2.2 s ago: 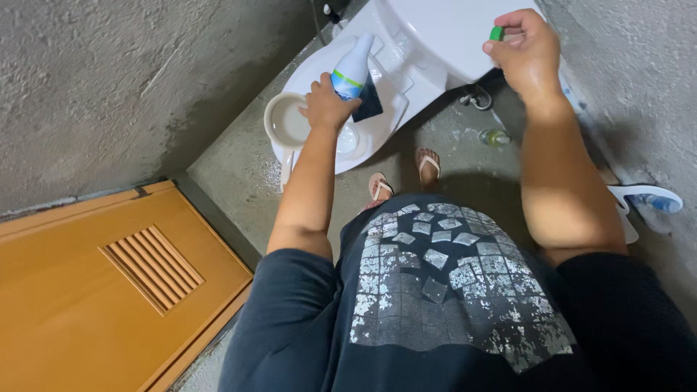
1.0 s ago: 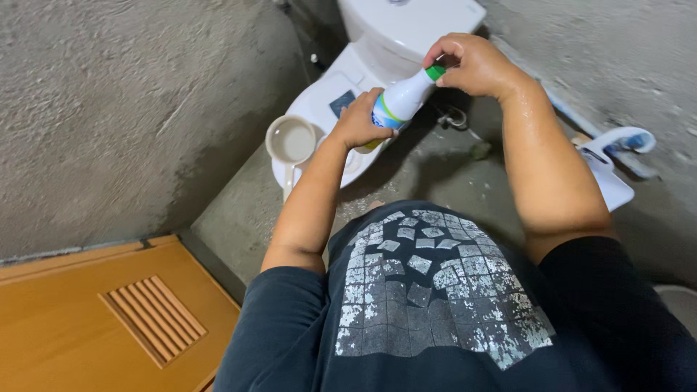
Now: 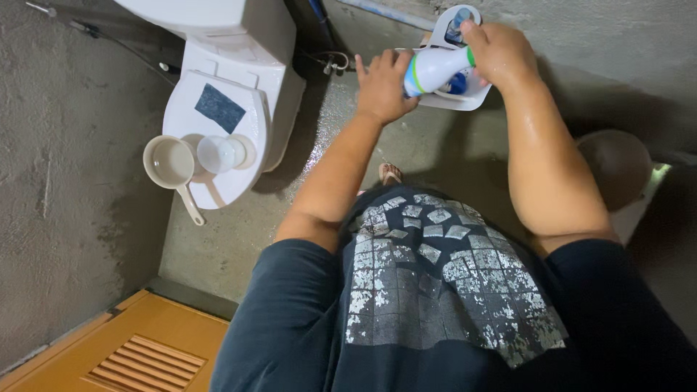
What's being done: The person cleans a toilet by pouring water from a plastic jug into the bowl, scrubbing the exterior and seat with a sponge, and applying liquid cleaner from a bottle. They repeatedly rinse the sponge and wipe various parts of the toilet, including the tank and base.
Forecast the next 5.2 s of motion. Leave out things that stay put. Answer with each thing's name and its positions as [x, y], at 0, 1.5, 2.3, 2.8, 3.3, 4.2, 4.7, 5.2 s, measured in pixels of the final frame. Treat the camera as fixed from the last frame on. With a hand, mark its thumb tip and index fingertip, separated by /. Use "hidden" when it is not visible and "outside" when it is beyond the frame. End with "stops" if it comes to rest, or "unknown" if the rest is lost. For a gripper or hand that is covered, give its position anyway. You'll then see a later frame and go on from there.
white cleaner bottle: [431, 71] [415, 108] stops
green bottle cap: [470, 56] [379, 124] stops
beige plastic water dipper: [170, 162] [170, 162] [170, 162] [170, 162] [164, 179] [171, 249] [177, 238] [183, 211]
clear plastic jug: [219, 154] [219, 154] [164, 154] [89, 25] [95, 35] hidden hidden hidden
dark blue scouring pad: [220, 108] [220, 108] [220, 108] [220, 108] [220, 108] [190, 115] [242, 124] [233, 131]
left hand: [413, 101]/[409, 52] [227, 235]/[223, 236] [196, 233]/[193, 232] [195, 194]/[190, 192] [166, 220]/[149, 220] [184, 266]/[185, 268] [187, 261]/[187, 263] [188, 240]/[186, 243]
right hand: [461, 35]/[468, 48] [297, 147]/[298, 137] [192, 155]/[194, 152] [100, 12]/[98, 9] [132, 89]/[123, 67] [166, 144]/[158, 133] [203, 147]/[192, 140] [191, 148]/[181, 136]

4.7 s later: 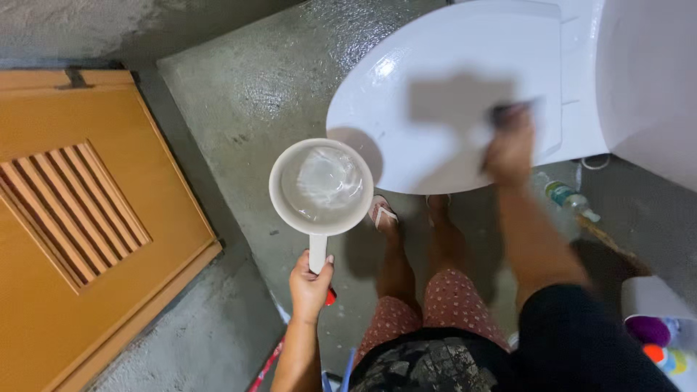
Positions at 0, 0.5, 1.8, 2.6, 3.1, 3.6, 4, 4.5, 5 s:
beige plastic water dipper: [321, 187] [372, 176] [370, 175] [344, 194] [377, 212] [394, 210] [396, 204] [377, 187] [386, 190]
dark blue scouring pad: [507, 115] [496, 113] [434, 155] [468, 110] [497, 143] [511, 149] [566, 157] [561, 116] [542, 73]
left hand: [329, 257]/[325, 257] [365, 248]/[360, 248] [371, 250]/[366, 250] [344, 262]/[339, 265] [364, 278]/[359, 278] [376, 276]/[368, 278] [380, 275]/[374, 273] [372, 260]/[364, 265] [377, 261]/[371, 260]
right hand: [483, 129]/[488, 107] [480, 120]/[497, 93] [461, 94]/[462, 81] [453, 124]/[464, 102] [546, 130]/[538, 120] [548, 135]/[531, 124] [587, 167]/[590, 166] [574, 120]/[577, 115] [551, 76]/[556, 70]

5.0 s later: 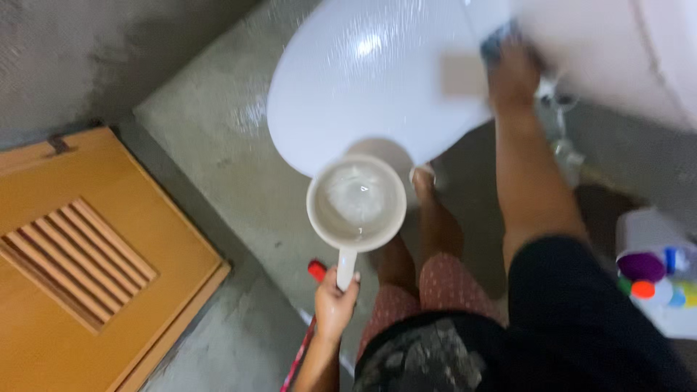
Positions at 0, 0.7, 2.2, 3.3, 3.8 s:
beige plastic water dipper: [356, 204] [361, 193] [312, 232] [279, 227] [265, 243]
dark blue scouring pad: [500, 44] outside [321, 158] [304, 100] [438, 64]
left hand: [358, 276]/[352, 276] [360, 262]/[354, 265] [317, 312]/[307, 302] [303, 295]/[304, 294] [294, 302]/[295, 302]
right hand: [501, 50]/[505, 42] outside [306, 170]/[298, 155] [303, 129]/[291, 99] [407, 86]/[430, 54]

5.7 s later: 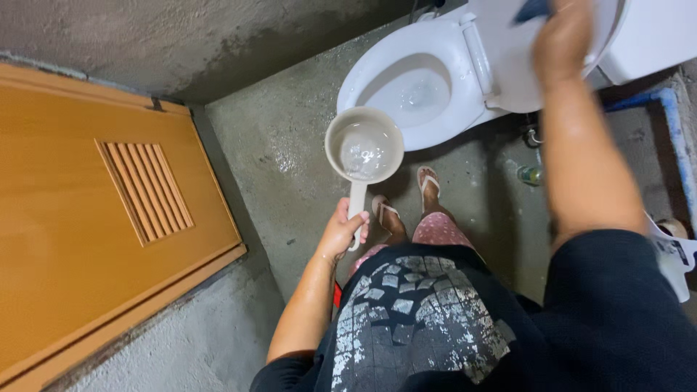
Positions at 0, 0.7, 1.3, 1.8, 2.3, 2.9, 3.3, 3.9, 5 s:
beige plastic water dipper: [364, 146] [389, 75] [306, 114] [325, 108] [297, 141] [316, 129] [324, 125] [321, 129] [313, 133]
dark blue scouring pad: [533, 11] [435, 53] [386, 17] [386, 125] [452, 20] [469, 57] [462, 37] [413, 115] [515, 54]
left hand: [364, 213]/[358, 207] [378, 146]/[375, 138] [321, 167]/[317, 165] [334, 166]/[331, 164] [313, 190]/[310, 188] [328, 182]/[324, 181] [335, 178]/[332, 177] [331, 185]/[329, 183] [328, 193]/[325, 192]
right hand: [541, 22]/outside [443, 58]/[441, 43] [395, 25]/[389, 5] [387, 135]/[376, 120] [436, 39]/[432, 12] [456, 61]/[463, 44] [466, 56]/[471, 45] [415, 117]/[414, 114] [502, 83]/[508, 74]

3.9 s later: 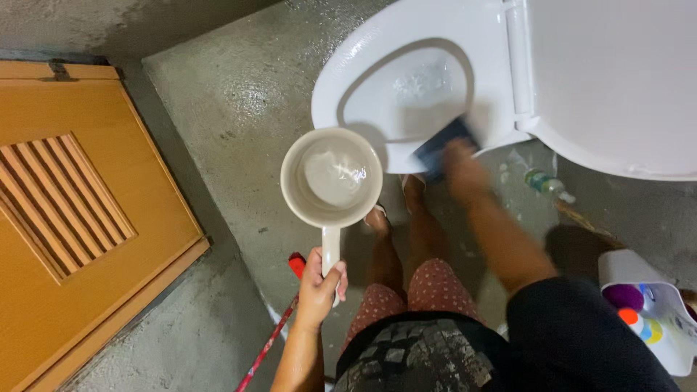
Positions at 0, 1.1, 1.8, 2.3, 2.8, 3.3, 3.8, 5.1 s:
beige plastic water dipper: [331, 177] [320, 189] [347, 192] [464, 174] [481, 169] [432, 160] [413, 160] [295, 204]
dark blue scouring pad: [446, 148] [607, 101] [679, 172] [666, 154] outside [546, 36] [537, 60] [346, 89]
left hand: [341, 262]/[337, 257] [336, 277]/[332, 272] [354, 282]/[348, 276] [421, 286]/[416, 274] [443, 278]/[436, 270] [423, 264]/[414, 255] [406, 257]/[400, 249] [311, 282]/[305, 278]
right hand: [450, 153]/[448, 146] [578, 137]/[586, 123] [639, 191]/[645, 175] [654, 187]/[666, 169] outside [556, 47]/[557, 17] [547, 66]/[547, 71] [357, 105]/[343, 91]

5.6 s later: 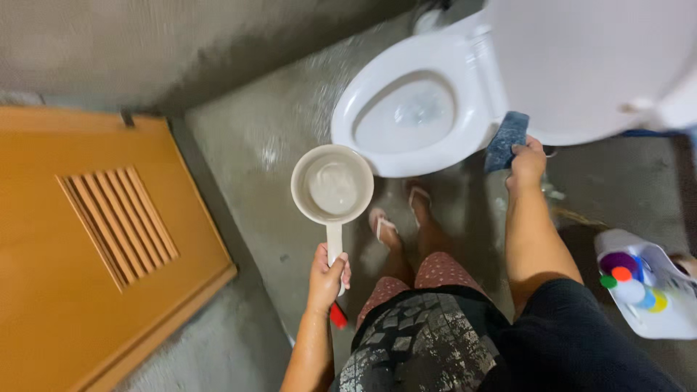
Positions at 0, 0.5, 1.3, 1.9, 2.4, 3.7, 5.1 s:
beige plastic water dipper: [332, 185] [413, 168] [400, 159] [466, 115] [422, 150] [355, 198] [372, 209]
dark blue scouring pad: [506, 140] outside outside outside [466, 62] [396, 157] [458, 168]
white toilet lid: [583, 60] [583, 60] [545, 49] [541, 42] [479, 93] [409, 124] [409, 124]
left hand: [344, 254]/[339, 252] [401, 252]/[394, 247] [398, 244]/[390, 239] [447, 225]/[438, 212] [423, 263]/[413, 253] [369, 264]/[363, 259] [365, 236]/[363, 229]
right hand: [513, 145]/[516, 133] outside outside outside [477, 89]/[474, 65] [390, 177]/[388, 160] [467, 161]/[476, 151]

